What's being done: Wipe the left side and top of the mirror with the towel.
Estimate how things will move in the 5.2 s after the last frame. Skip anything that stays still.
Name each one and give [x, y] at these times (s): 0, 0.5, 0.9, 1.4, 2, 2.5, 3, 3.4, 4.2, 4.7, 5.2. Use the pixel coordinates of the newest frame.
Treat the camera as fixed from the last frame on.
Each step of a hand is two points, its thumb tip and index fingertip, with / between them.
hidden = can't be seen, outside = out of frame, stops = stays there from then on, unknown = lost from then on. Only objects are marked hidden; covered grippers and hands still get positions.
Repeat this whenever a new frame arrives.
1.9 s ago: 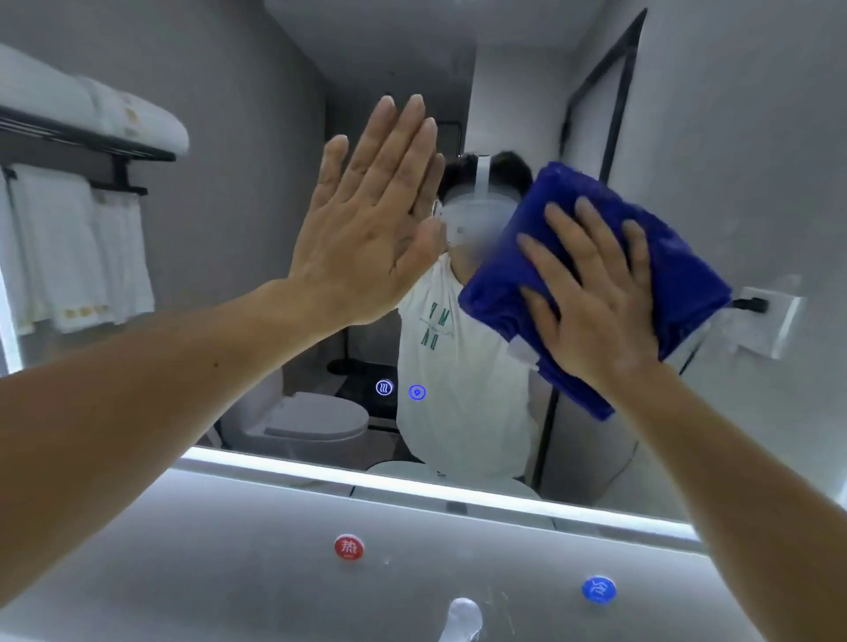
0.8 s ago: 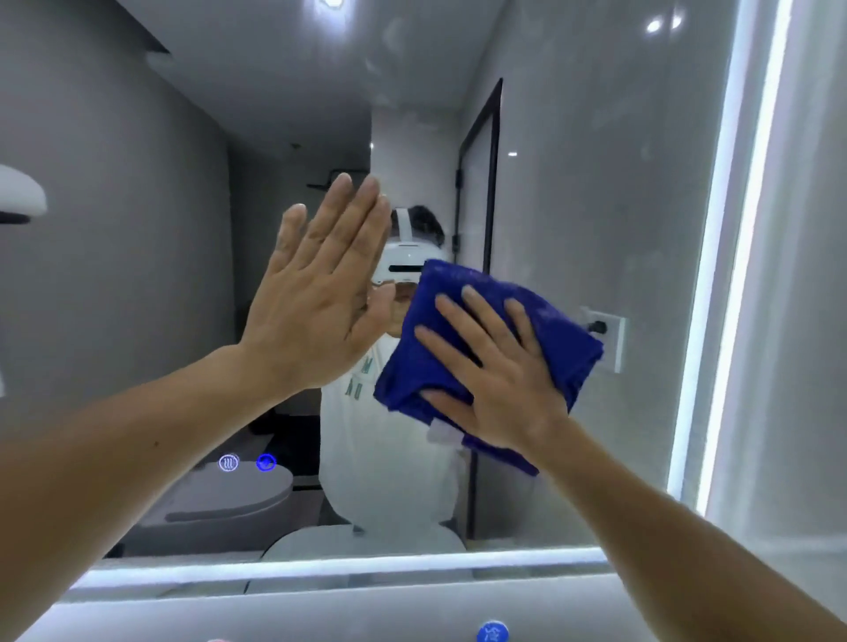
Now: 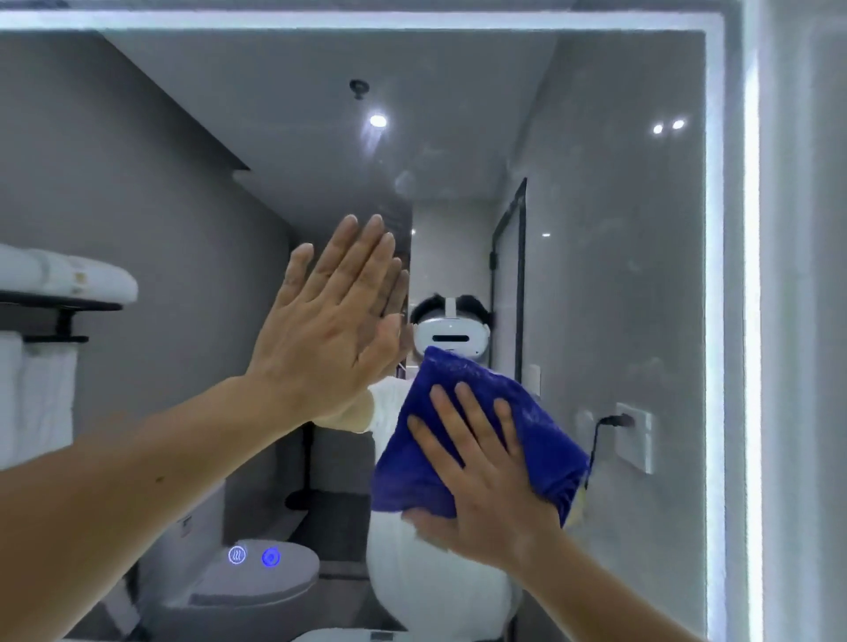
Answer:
blue towel: [476, 443] [468, 239] [490, 46] [417, 122] [518, 181] [550, 47] [553, 280] [556, 340] [572, 97] [558, 324] [544, 516]
left hand: [390, 311]/[379, 234] [366, 195]/[359, 123] [341, 118]/[337, 38] [327, 88]/outside [368, 96]/[358, 8] [410, 83]/outside [447, 184]/[436, 98] [463, 198]/[456, 119] [456, 155]/[452, 72] [461, 305]/[450, 233] [455, 387]/[449, 311]
right hand: [407, 492]/[419, 409] [394, 244]/[392, 196] [428, 2]/outside [359, 127]/[340, 78] [466, 192]/[443, 139] [492, 15]/outside [490, 274]/[498, 226] [495, 341]/[501, 293] [513, 69]/[534, 16] [495, 315]/[510, 266] [481, 519]/[504, 463]

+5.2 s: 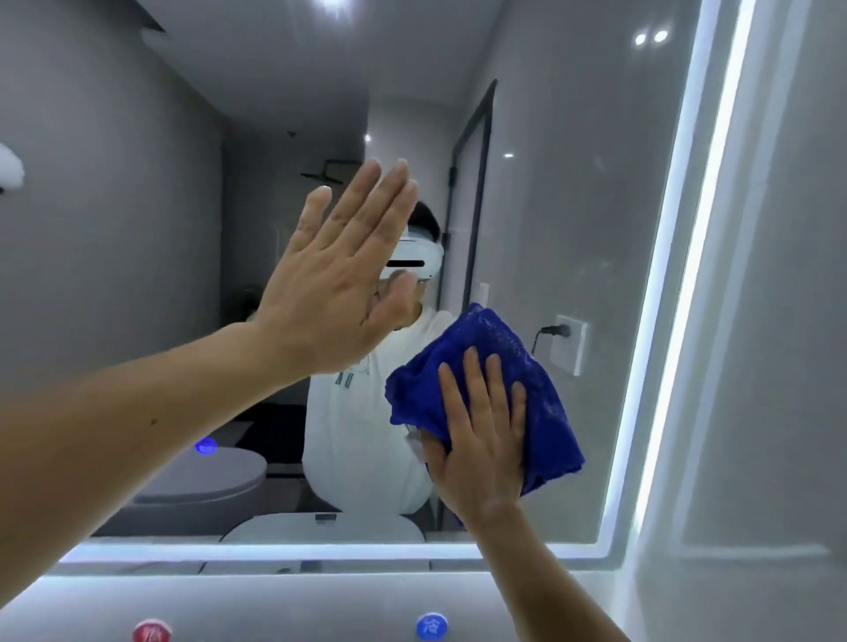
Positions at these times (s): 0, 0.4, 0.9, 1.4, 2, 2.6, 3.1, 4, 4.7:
blue towel: [484, 404] [473, 486] [480, 478] [506, 402] [554, 465] [569, 409] [585, 528] [560, 440] [582, 137]
left hand: [406, 268]/[404, 182] [388, 342]/[383, 264] [370, 365]/[366, 291] [402, 359]/[394, 284] [454, 382]/[450, 311] [457, 366]/[458, 296] [452, 375]/[450, 301] [447, 309]/[446, 224] [437, 215]/[430, 127]
right hand: [425, 407]/[451, 356] [418, 498]/[433, 450] [432, 500]/[423, 459] [443, 406]/[480, 364] [501, 481]/[499, 440] [504, 409]/[538, 365] [531, 554]/[547, 504] [493, 445]/[524, 396] [522, 97]/[574, 37]

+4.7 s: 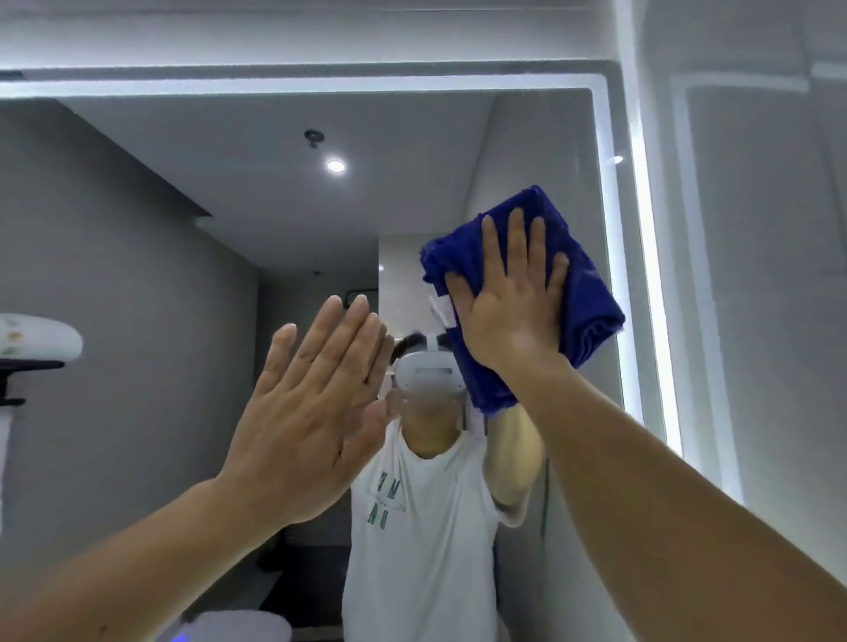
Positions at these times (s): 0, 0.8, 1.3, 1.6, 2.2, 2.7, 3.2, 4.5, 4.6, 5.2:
blue towel: [521, 291] [541, 285] [559, 112] [577, 122] [590, 282] [580, 122] [589, 180] outside outside [608, 376]
left hand: [381, 393]/[371, 318] [436, 276]/[425, 210] [421, 205]/[413, 134] unknown
right hand: [460, 269]/[495, 219] [489, 244]/[529, 192] [514, 55]/[544, 32] [533, 79]/[575, 40] [545, 232]/[600, 196] [541, 66]/[581, 37] [545, 144]/[590, 100] [587, 632]/[621, 578] outside/[623, 631] [554, 344]/[598, 301]

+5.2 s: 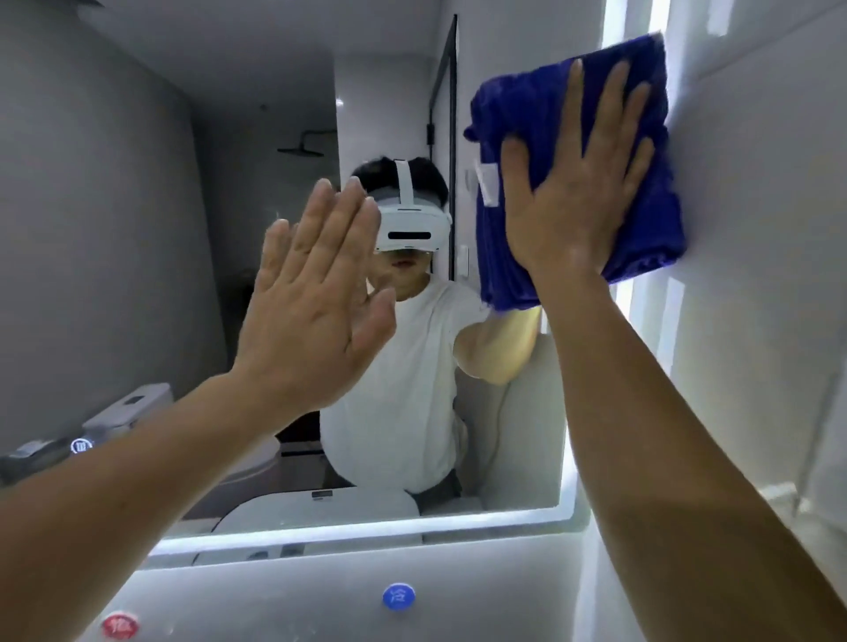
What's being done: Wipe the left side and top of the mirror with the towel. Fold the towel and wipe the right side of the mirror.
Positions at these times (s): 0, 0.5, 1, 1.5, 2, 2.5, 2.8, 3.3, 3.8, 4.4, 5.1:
blue towel: [576, 175] [552, 453] [413, 493] [415, 498] [375, 529] outside outside outside outside outside outside
left hand: [385, 286]/[365, 199] [379, 355]/[363, 272] [253, 356]/[239, 274] [253, 425]/[249, 329] [279, 465]/[309, 472] outside/[284, 640] outside outside outside outside outside/[277, 611]
right hand: [518, 130]/[582, 73] [500, 451]/[535, 400] [354, 475]/[406, 425] [391, 538]/[357, 501] [328, 539]/[293, 483] outside/[329, 639] outside outside outside outside outside

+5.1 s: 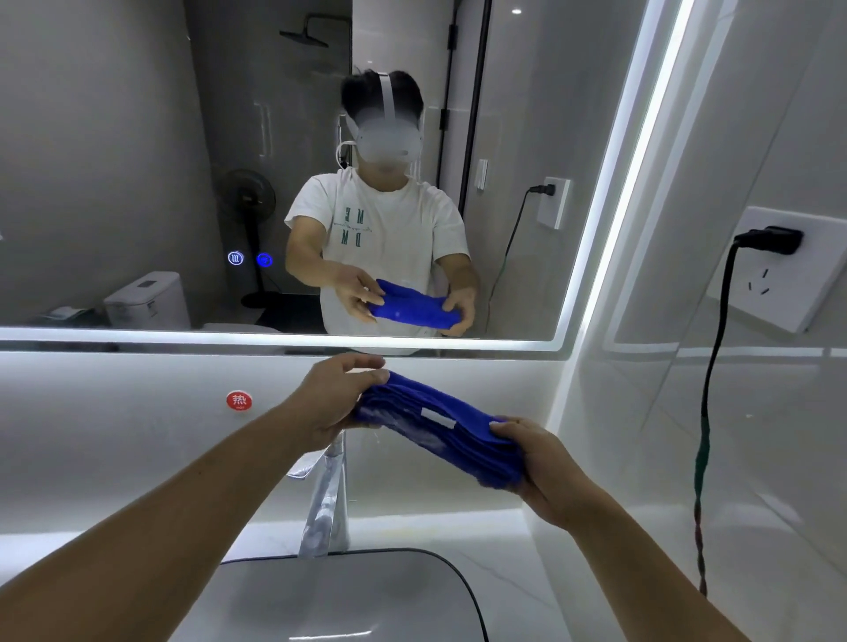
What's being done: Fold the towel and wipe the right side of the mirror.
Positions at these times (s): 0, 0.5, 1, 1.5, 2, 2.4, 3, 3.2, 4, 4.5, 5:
blue towel: [439, 428] [470, 402] [522, 336] [548, 275] [566, 332] [608, 187] [568, 309] [495, 299] [587, 142] [496, 293] [489, 255]
left hand: [384, 374]/[386, 363] [454, 342]/[456, 331] [529, 284]/[535, 267] [567, 227]/[564, 209] [523, 216]/[519, 193] [505, 210]/[504, 155] [473, 216]/[470, 157] [476, 214]/[475, 157] [465, 187]/[463, 124] [478, 183]/[470, 124] [478, 165]/[467, 105]
right hand: [490, 429]/[478, 425] [471, 376]/[485, 359] [533, 321]/[572, 293] [497, 295]/[540, 258] [535, 349]/[549, 321] [572, 193]/[599, 153] [534, 321]/[558, 289] [464, 336]/[472, 292] [552, 163]/[581, 107] [487, 325]/[466, 287] [460, 285]/[454, 242]

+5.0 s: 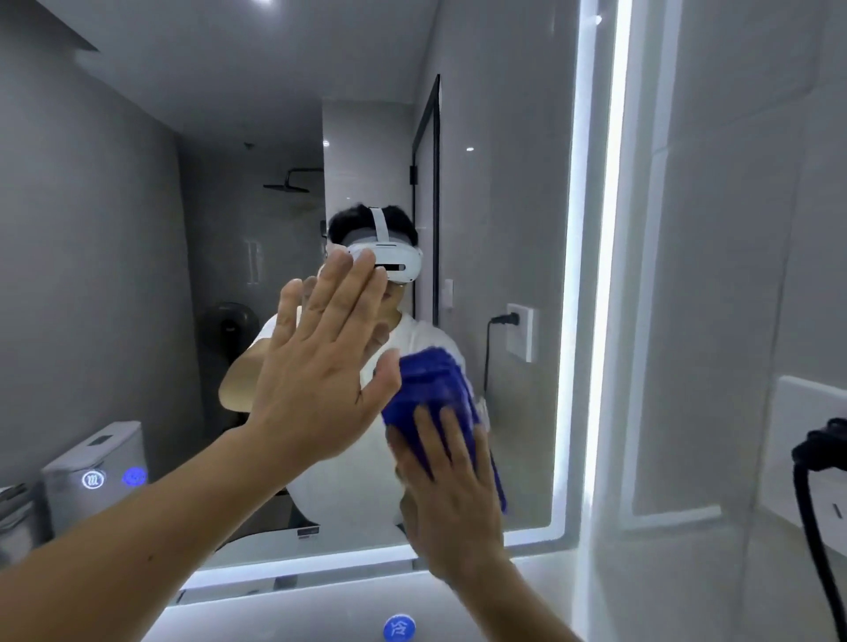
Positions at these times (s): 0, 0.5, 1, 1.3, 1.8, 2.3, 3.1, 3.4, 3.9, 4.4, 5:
blue towel: [443, 426] [577, 322] [423, 317] [511, 313] [525, 96] [510, 236] outside outside outside outside outside
left hand: [395, 341]/[377, 268] [399, 314]/[385, 235] [400, 262]/[381, 174] [393, 220]/[382, 128] [376, 157]/[367, 59] [387, 118]/[371, 22] outside outside outside outside outside
right hand: [412, 468]/[394, 418] [541, 340]/[559, 291] [376, 372]/[375, 299] [479, 350]/[494, 288] [481, 125]/[509, 35] [465, 272]/[486, 199] outside outside outside outside outside

